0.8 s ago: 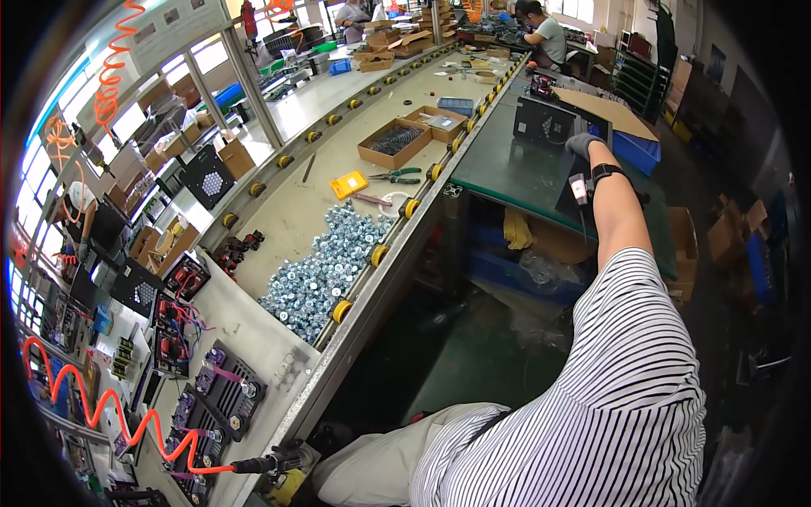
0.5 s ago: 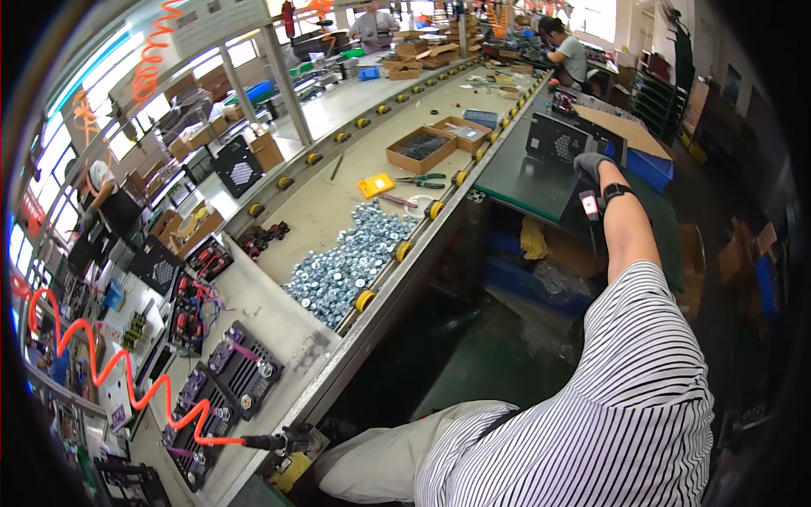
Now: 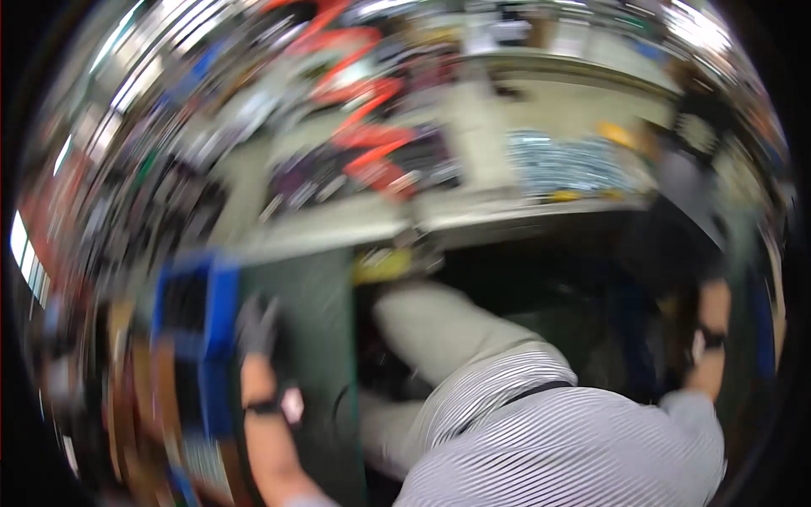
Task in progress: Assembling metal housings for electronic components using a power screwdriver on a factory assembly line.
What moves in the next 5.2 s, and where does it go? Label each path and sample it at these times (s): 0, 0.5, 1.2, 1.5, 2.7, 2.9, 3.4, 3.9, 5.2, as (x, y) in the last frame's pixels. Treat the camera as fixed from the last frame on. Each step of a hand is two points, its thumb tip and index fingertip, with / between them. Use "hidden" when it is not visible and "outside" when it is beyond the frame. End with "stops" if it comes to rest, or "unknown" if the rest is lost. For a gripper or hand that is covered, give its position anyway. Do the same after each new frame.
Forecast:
dark gray vented metal housing: hidden hidden (215, 375) (221, 403) (211, 410) (198, 425) (333, 465) (315, 442) (304, 475)
dark gray vented metal housing: (675, 228) (461, 199) (320, 370) (330, 399) (346, 364) (345, 324) (326, 297) (307, 345) (302, 392)
left hand: (277, 303)/(259, 292) (282, 469)/(254, 466) (264, 480)/(240, 481) (268, 447)/(271, 429) (208, 452)/(203, 450) (174, 485)/(168, 483) (338, 487)/(324, 481) (362, 478)/(344, 465) (370, 425)/(331, 415)
right hand: (696, 227)/(693, 217) (447, 303)/(432, 298) (347, 319)/(338, 325) (341, 323)/(336, 340) (391, 300)/(370, 303) (392, 246)/(374, 261) (366, 244)/(357, 252) (340, 293)/(334, 292) (326, 250)/(320, 253)

